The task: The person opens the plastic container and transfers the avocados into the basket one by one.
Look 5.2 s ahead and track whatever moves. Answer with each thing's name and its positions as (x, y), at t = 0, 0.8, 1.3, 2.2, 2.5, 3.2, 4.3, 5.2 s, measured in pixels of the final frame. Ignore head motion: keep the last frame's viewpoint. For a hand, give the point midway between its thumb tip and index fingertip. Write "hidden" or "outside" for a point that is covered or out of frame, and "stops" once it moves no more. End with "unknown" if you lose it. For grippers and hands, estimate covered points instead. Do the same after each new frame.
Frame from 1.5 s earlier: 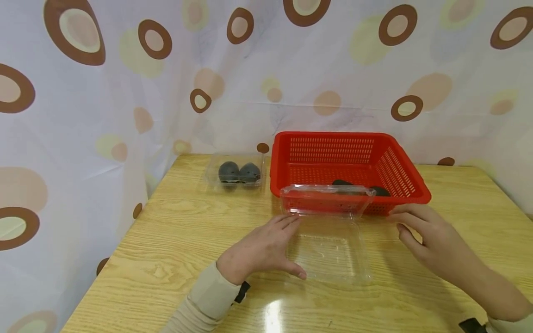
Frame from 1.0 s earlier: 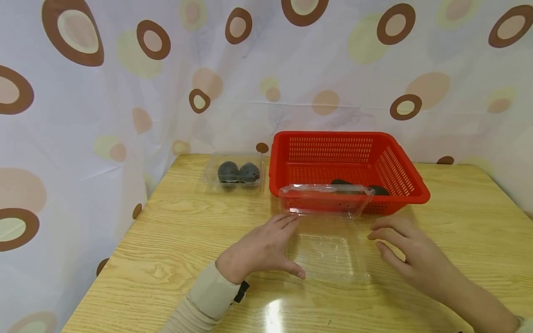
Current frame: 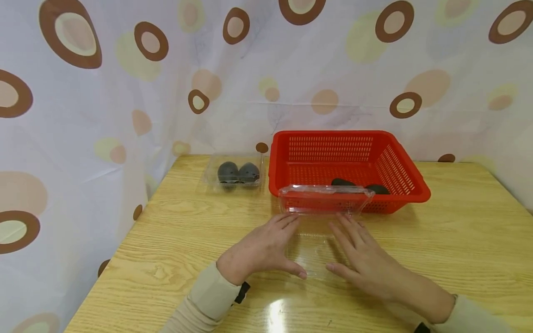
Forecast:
empty clear plastic clamshell container: (323, 237) (334, 237) (345, 236) (354, 237) (364, 238) (383, 239) (414, 240) (440, 242)
left hand: (309, 241) (322, 242) (331, 244) (338, 245) (348, 247) (367, 251) (395, 256) (418, 259)
right hand: (331, 239) (345, 240) (354, 239) (367, 237) (378, 236) (397, 232) (430, 237) (457, 240)

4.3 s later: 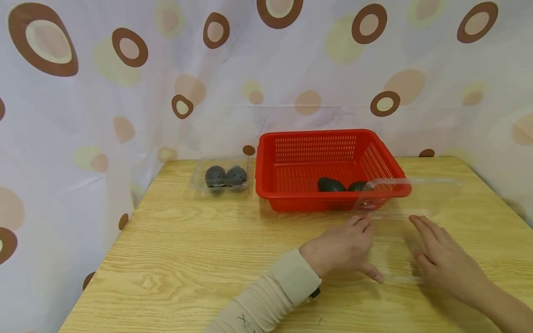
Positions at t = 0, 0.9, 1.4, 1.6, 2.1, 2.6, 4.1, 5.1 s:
empty clear plastic clamshell container: (397, 233) (422, 234) (436, 235) (440, 234) (448, 235) (455, 231) (450, 215) (450, 215)
left hand: (380, 250) (402, 252) (414, 252) (416, 253) (426, 252) (436, 247) (425, 226) (314, 200)
right hand: (413, 229) (437, 231) (452, 231) (456, 231) (466, 230) (473, 230) (457, 204) (346, 212)

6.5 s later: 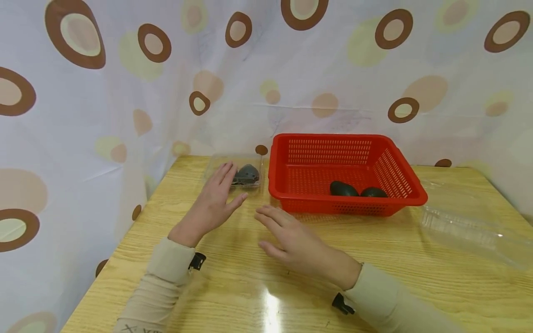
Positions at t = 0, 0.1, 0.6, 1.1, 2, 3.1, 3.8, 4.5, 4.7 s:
clear plastic clamshell container with avocados: (237, 174) (237, 174) (237, 174) (236, 175) (236, 176) (234, 187) (233, 195) (234, 206) (236, 210)
dark green avocado: (248, 175) (248, 175) (248, 175) (248, 175) (248, 176) (247, 184) (246, 194) (248, 204) (250, 208)
dark green avocado: (231, 175) (231, 175) (231, 175) (228, 174) (228, 176) (225, 188) (224, 198) (226, 209) (227, 213)
left hand: (249, 179) (247, 178) (237, 175) (233, 175) (229, 183) (228, 195) (230, 203) (229, 215) (231, 218)
right hand: (264, 225) (261, 224) (251, 213) (245, 201) (248, 196) (245, 202) (244, 214) (247, 227) (249, 232)

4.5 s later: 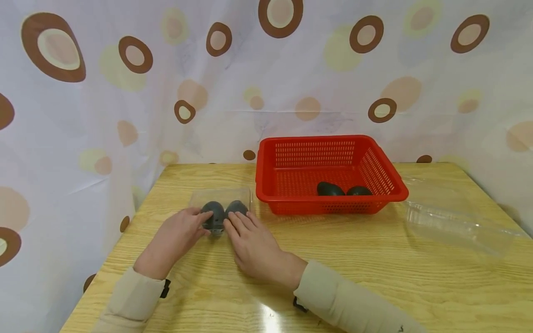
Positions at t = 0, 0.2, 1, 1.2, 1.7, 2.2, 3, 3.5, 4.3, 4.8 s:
clear plastic clamshell container with avocados: (222, 212) (224, 215) (229, 227) (230, 229) (234, 235) (244, 240) (265, 245) (277, 244) (283, 244) (288, 244)
dark green avocado: (236, 209) (238, 212) (244, 224) (245, 226) (249, 232) (257, 237) (278, 243) (287, 246) (299, 244) (304, 246)
dark green avocado: (213, 215) (214, 218) (219, 230) (220, 233) (224, 239) (233, 243) (257, 248) (269, 248) (277, 248) (276, 250)
left hand: (218, 221) (220, 224) (224, 238) (225, 241) (229, 249) (232, 249) (263, 252) (273, 242) (277, 242) (278, 236)
right hand: (237, 232) (239, 237) (242, 243) (244, 246) (248, 253) (257, 258) (278, 263) (289, 253) (301, 239) (314, 234)

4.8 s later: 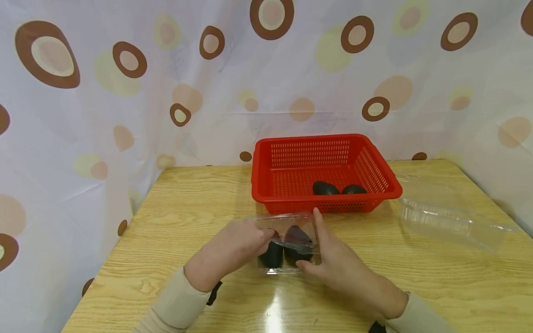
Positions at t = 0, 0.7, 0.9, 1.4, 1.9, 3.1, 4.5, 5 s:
clear plastic clamshell container with avocados: (283, 243) (284, 243) (284, 239) (292, 236) stops
dark green avocado: (298, 244) (298, 244) (298, 244) (307, 250) (315, 252) (309, 252) (303, 253) (304, 250)
dark green avocado: (272, 251) (272, 251) (272, 251) (278, 252) (283, 254) stops
left hand: (273, 235) (278, 216) (277, 202) (270, 194) (279, 208) (292, 246) (289, 246) unknown
right hand: (309, 233) (302, 239) (307, 241) (314, 245) (322, 249) (306, 249) (300, 252) (301, 250)

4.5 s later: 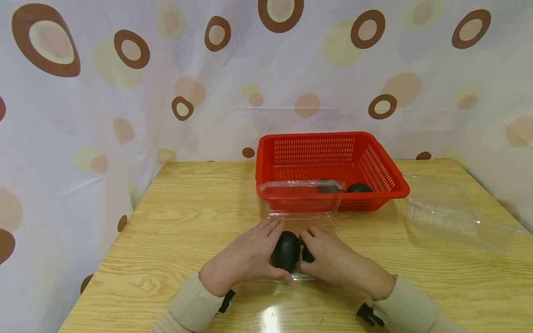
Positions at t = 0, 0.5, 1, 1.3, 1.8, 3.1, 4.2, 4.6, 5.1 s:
dark green avocado: (308, 252) (309, 249) (314, 243) (317, 241) (327, 243) (378, 226) (388, 190) (378, 179) (364, 173)
right hand: (305, 251) (306, 249) (308, 245) (308, 243) (315, 238) (362, 220) (374, 185) (366, 175) (355, 172)

